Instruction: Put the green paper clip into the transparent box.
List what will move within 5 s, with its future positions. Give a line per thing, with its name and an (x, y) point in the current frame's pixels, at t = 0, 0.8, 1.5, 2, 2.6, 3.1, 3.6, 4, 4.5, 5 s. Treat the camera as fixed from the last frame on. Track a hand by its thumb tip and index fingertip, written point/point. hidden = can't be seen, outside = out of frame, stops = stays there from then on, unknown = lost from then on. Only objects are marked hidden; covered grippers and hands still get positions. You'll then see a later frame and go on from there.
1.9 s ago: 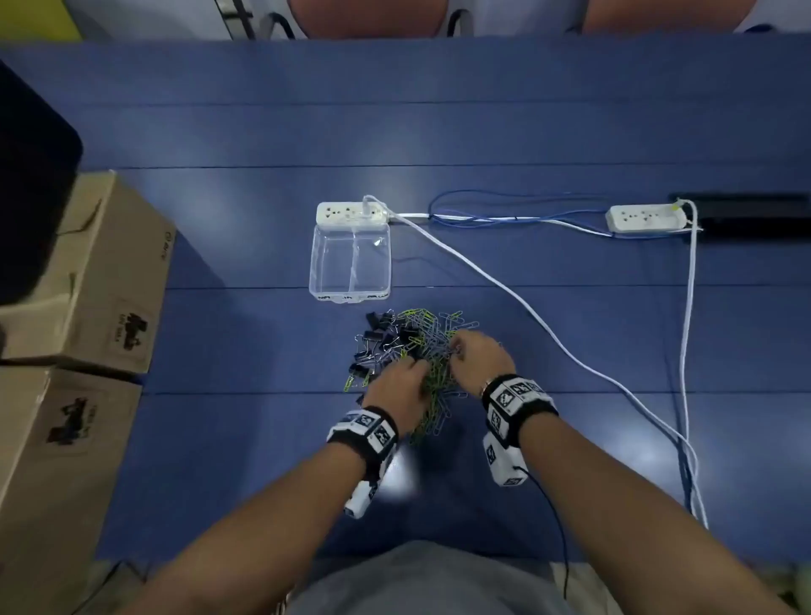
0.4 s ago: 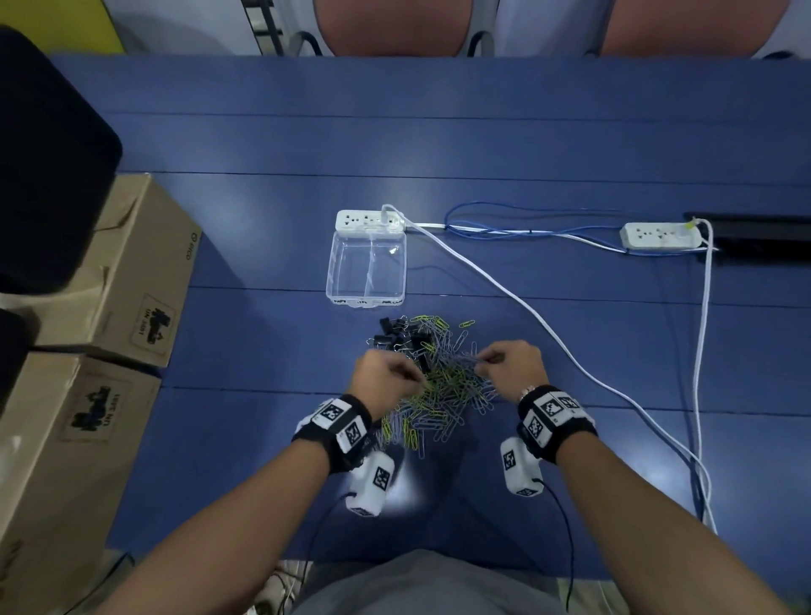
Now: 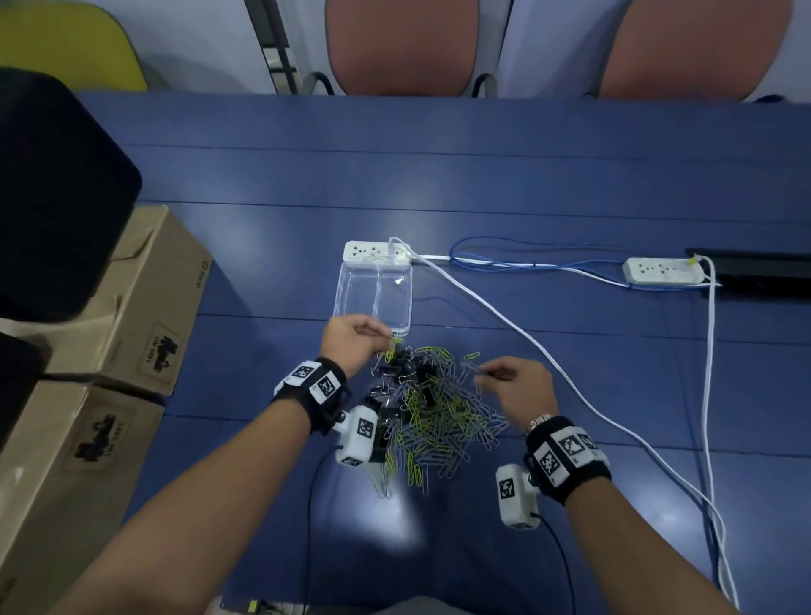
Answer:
left hand: (391, 351)/(387, 341) (358, 292)/(363, 283) (315, 330)/(322, 315) (377, 376)/(392, 370) (422, 468)/(408, 436) (395, 462)/(407, 458) (416, 444)/(419, 440) (367, 350)/(381, 346) (348, 294)/(359, 291) (315, 335)/(322, 325)
right hand: (475, 381)/(479, 375) (408, 289)/(410, 278) (346, 283)/(352, 277) (397, 298)/(396, 297) (473, 443)/(502, 403) (491, 439)/(491, 434) (487, 425)/(490, 416) (450, 374)/(456, 365) (400, 304)/(404, 293) (340, 288)/(353, 286)

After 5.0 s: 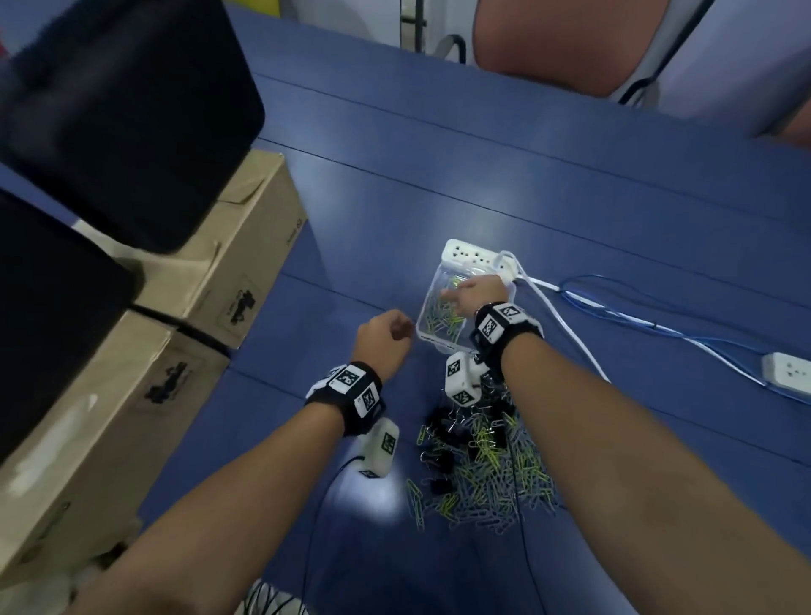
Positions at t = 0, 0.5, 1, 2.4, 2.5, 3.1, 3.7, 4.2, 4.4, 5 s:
pile of green and silver paper clips: (492, 469) (492, 469) (517, 461) (501, 475) (501, 475) (501, 475) (501, 475) (501, 475) (501, 475) (506, 455)
left hand: (402, 342)/(412, 333) (465, 451)/(474, 445) (482, 528)/(486, 488) (459, 524)/(468, 521) (465, 518)/(476, 518) (455, 351)/(469, 354) (431, 303)/(440, 303) (405, 350)/(418, 343) (433, 403)/(445, 398) (478, 526)/(505, 506)
right hand: (438, 295)/(452, 297) (545, 399)/(542, 387) (540, 494)/(564, 469) (541, 503)/(543, 496) (542, 496)/(549, 486) (539, 413)/(546, 412) (467, 303)/(476, 304) (463, 294)/(462, 297) (494, 336)/(487, 345) (525, 534)/(545, 483)

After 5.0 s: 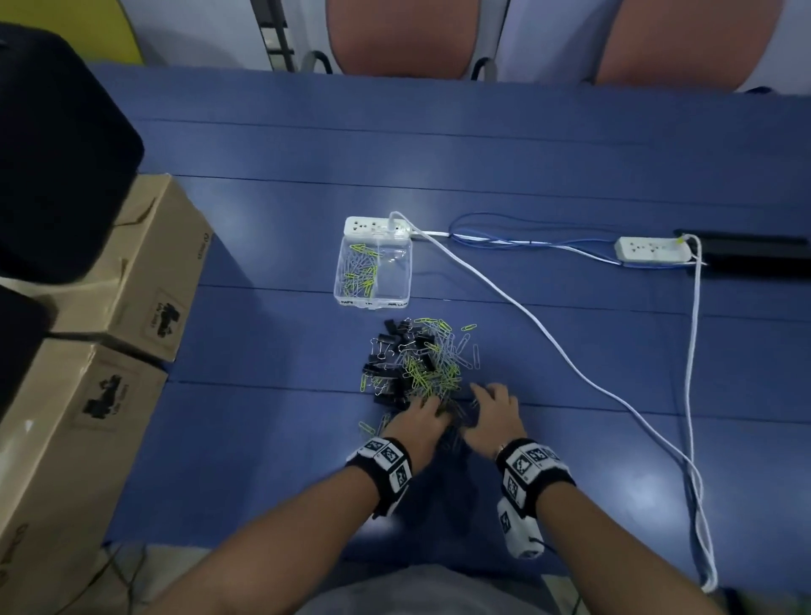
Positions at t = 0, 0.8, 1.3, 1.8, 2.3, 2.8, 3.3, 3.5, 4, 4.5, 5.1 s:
pile of green and silver paper clips: (435, 374) (427, 373) (422, 387) (422, 387) (422, 387) (422, 387) (422, 387) (422, 387) (422, 387) (426, 390) (428, 378)
left hand: (424, 435)/(443, 414) (412, 426)/(418, 429) (425, 407)/(430, 404) (384, 322)/(387, 313) (358, 277)/(368, 268) (323, 284)/(337, 276) (329, 307)/(349, 299) (353, 331)/(369, 331) (379, 415)/(375, 401) (385, 431)/(362, 406) (390, 435)/(394, 418)
right hand: (464, 429)/(473, 388) (446, 396)/(450, 383) (465, 399)/(466, 396) (468, 368)/(472, 363) (405, 278)/(409, 274) (353, 246)/(360, 251) (379, 272)/(374, 274) (417, 313)/(416, 309) (477, 406)/(474, 386) (437, 433)/(469, 403) (449, 434)/(443, 424)

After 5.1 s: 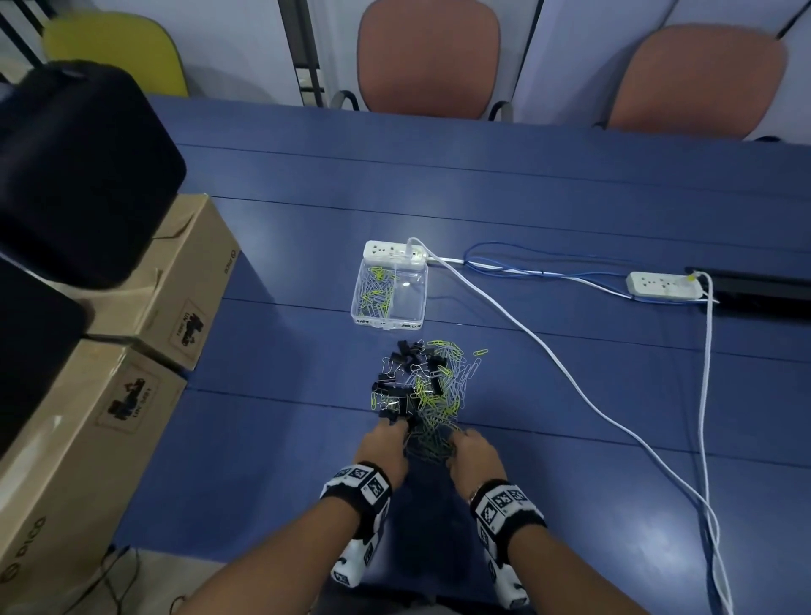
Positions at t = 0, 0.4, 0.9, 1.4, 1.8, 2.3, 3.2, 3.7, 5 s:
left hand: (399, 454)/(403, 437) (384, 446)/(398, 439) (358, 423)/(374, 426) (357, 300)/(374, 301) (376, 288)/(378, 278) (339, 283)/(347, 274) (408, 424)/(420, 396) (399, 429)/(418, 402) (421, 434)/(429, 424)
right hand: (457, 458)/(452, 447) (461, 455)/(451, 449) (479, 443)/(470, 440) (451, 361)/(454, 352) (411, 305)/(414, 294) (363, 271)/(376, 273) (452, 423)/(444, 409) (449, 445)/(437, 403) (466, 440)/(461, 428)

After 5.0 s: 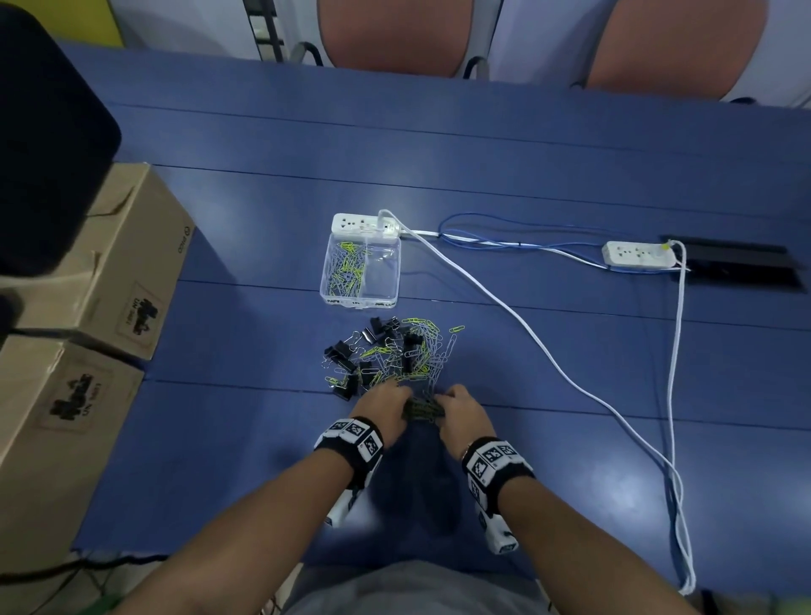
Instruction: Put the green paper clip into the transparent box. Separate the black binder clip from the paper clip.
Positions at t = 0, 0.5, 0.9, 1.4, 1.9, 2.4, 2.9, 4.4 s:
left hand: (398, 416)/(405, 405) (386, 413)/(402, 401) (384, 409)/(396, 399) (384, 397)/(391, 387) (365, 326)/(365, 314) (343, 268)/(340, 257) (303, 264)/(309, 260) (329, 429)/(340, 416)
right hand: (443, 419)/(438, 407) (439, 418)/(440, 400) (436, 430)/(435, 414) (440, 418)/(441, 419) (442, 353)/(440, 352) (403, 278)/(399, 279) (343, 261)/(356, 260) (410, 428)/(387, 387)

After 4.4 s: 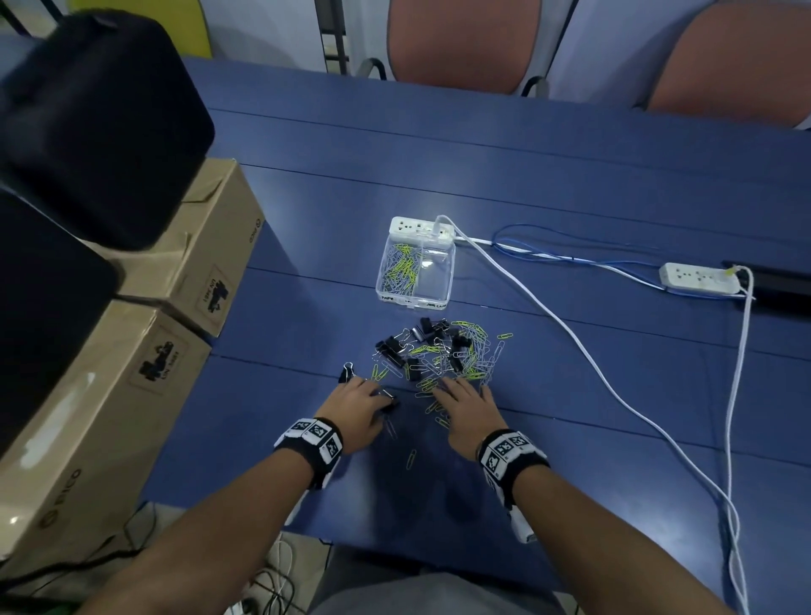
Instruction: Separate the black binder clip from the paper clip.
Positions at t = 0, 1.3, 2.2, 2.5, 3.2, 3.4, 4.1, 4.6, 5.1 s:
pile of green and silver paper clips: (459, 370) (470, 355) (473, 360) (472, 358) (473, 361) (473, 361) (468, 375) (460, 385) (462, 390)
black binder clip: hidden hidden (399, 370) (401, 370) (383, 372) (383, 372) (372, 370) stops
left hand: (379, 417)/(387, 407) (383, 392)/(376, 372) (395, 383)/(389, 369) (415, 388)/(402, 354) (366, 367)/(357, 353) (360, 381)/(361, 365) (370, 406)/(375, 398) (428, 434)/(425, 405) (431, 419)/(427, 401)
right hand: (455, 427)/(434, 384) (416, 407)/(402, 362) (452, 430)/(434, 395) (443, 429)/(426, 392) (419, 422)/(400, 374) (426, 421)/(409, 378) (417, 437)/(397, 389) (491, 435)/(497, 409) (482, 434)/(477, 429)

